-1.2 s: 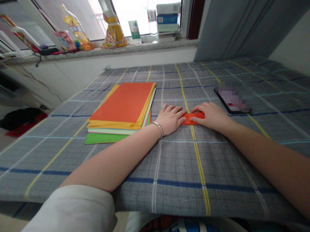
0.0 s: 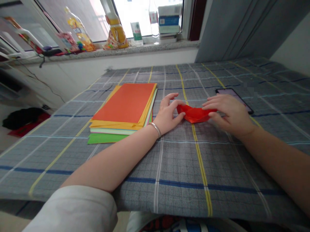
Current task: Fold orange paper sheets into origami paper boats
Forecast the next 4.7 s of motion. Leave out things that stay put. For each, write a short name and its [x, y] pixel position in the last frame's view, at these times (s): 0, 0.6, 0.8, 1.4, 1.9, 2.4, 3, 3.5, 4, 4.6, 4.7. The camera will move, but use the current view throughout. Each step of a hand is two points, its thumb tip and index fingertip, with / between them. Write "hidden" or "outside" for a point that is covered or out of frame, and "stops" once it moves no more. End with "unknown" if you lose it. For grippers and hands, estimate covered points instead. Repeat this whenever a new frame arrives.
orange origami paper boat: [195, 115] [199, 104] [190, 97] [196, 103] [196, 100] [192, 105] [198, 116] [204, 126] [194, 103] [189, 109] [190, 108]
left hand: [181, 113]/[183, 106] [188, 112]/[186, 112] [186, 102]/[186, 102] [190, 105]/[193, 106] [189, 105]/[192, 104] [178, 112]/[185, 111] [185, 114]/[187, 114] [194, 131]/[193, 109] [181, 112]/[178, 104] [172, 109]/[173, 109] [171, 107]/[173, 108]
right hand: [205, 114]/[201, 114] [219, 94]/[197, 101] [199, 106]/[193, 97] [201, 106]/[192, 105] [202, 108]/[195, 103] [202, 109]/[196, 108] [200, 105]/[191, 105] [195, 112]/[187, 106] [236, 90]/[204, 92] [203, 109]/[205, 110] [204, 107]/[208, 108]

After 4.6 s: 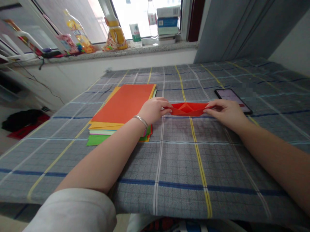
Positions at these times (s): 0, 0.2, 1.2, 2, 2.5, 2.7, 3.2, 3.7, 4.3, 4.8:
orange origami paper boat: [188, 110] [189, 109] [187, 106] [188, 108] [187, 106] [186, 108] [189, 105] [189, 100] [193, 99] [194, 102]
left hand: [171, 110]/[173, 110] [171, 108]/[172, 109] [166, 106]/[166, 104] [169, 108]/[169, 108] [164, 102]/[164, 100] [162, 100]/[166, 95] [166, 109]/[168, 108] [167, 111]/[169, 111] [167, 111]/[169, 111] [183, 113]/[185, 102]
right hand: [202, 110]/[205, 110] [203, 108]/[207, 108] [205, 109]/[211, 108] [207, 108]/[208, 106] [207, 103]/[211, 101] [206, 105]/[209, 103] [202, 107]/[202, 103] [201, 106]/[203, 107] [202, 100]/[201, 102] [192, 109]/[190, 110]

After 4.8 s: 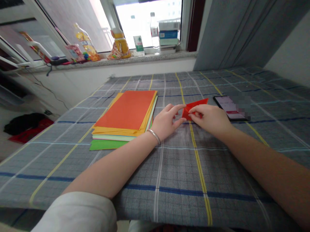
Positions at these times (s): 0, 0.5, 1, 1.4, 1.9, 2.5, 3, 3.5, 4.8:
orange origami paper boat: [193, 108] [187, 111] [184, 111] [183, 115] [184, 115] [210, 95] [205, 95] stops
left hand: [183, 119]/[185, 108] [170, 113]/[172, 112] [163, 109]/[165, 109] [164, 112]/[169, 106] [161, 115]/[171, 101] [162, 114]/[166, 108] [160, 116]/[155, 104] [148, 121]/[142, 106] [140, 113]/[140, 114]
right hand: [191, 115]/[190, 116] [205, 112]/[197, 109] [202, 112]/[202, 113] [201, 114]/[196, 107] [201, 115]/[197, 110] [213, 99]/[214, 99] [214, 99]/[212, 98] [198, 111]/[195, 103] [193, 119]/[187, 116]

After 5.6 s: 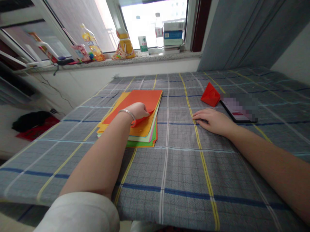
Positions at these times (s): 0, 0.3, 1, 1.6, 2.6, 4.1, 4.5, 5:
orange paper sheet: [136, 106] [136, 106] [158, 114] [180, 121] [190, 123] [193, 125] stops
left hand: [147, 114]/[145, 116] [151, 117]/[146, 119] [180, 119]/[179, 122] [179, 123]/[177, 114] [167, 123]/[175, 120] [173, 125]/[170, 121] [174, 127]/[169, 121] [174, 128]/[171, 119]
right hand: [197, 121]/[192, 120] [197, 121]/[193, 121] [198, 121]/[193, 101] [200, 121]/[197, 122] [210, 130]/[201, 130] [209, 124]/[214, 126] [206, 119]/[209, 114] [207, 121]/[206, 113]

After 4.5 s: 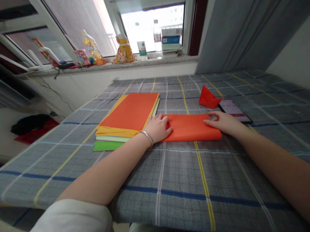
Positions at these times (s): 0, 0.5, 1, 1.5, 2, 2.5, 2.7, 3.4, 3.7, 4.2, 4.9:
left hand: [172, 128]/[167, 122] [172, 129]/[169, 121] [170, 125]/[165, 111] [166, 112]/[162, 104] [168, 114]/[167, 103] [167, 113]/[170, 109] [167, 113]/[170, 109] [170, 115]/[172, 111] [170, 116]/[171, 110] [169, 115]/[171, 112] [168, 114]/[171, 112]
right hand: [203, 121]/[207, 115] [204, 122]/[203, 115] [206, 120]/[205, 121] [208, 117]/[206, 115] [210, 116]/[210, 105] [209, 117]/[209, 107] [209, 117]/[209, 105] [211, 118]/[207, 113] stops

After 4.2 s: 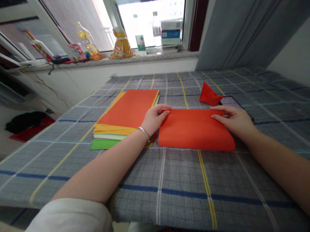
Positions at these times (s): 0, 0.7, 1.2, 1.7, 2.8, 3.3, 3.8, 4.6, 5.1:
orange paper sheet: [195, 129] [194, 128] [194, 127] [190, 120] [191, 121] [191, 122] stops
left hand: [169, 112]/[171, 109] [168, 112]/[171, 109] [169, 111]/[173, 110] [168, 111]/[171, 111] [171, 112]/[177, 112] [182, 117]/[176, 117] [191, 123]/[177, 112] [189, 123]/[181, 112] [195, 133]/[191, 116]
right hand: [211, 115]/[209, 109] [212, 114]/[209, 109] [211, 113]/[208, 110] [202, 110]/[200, 109] stops

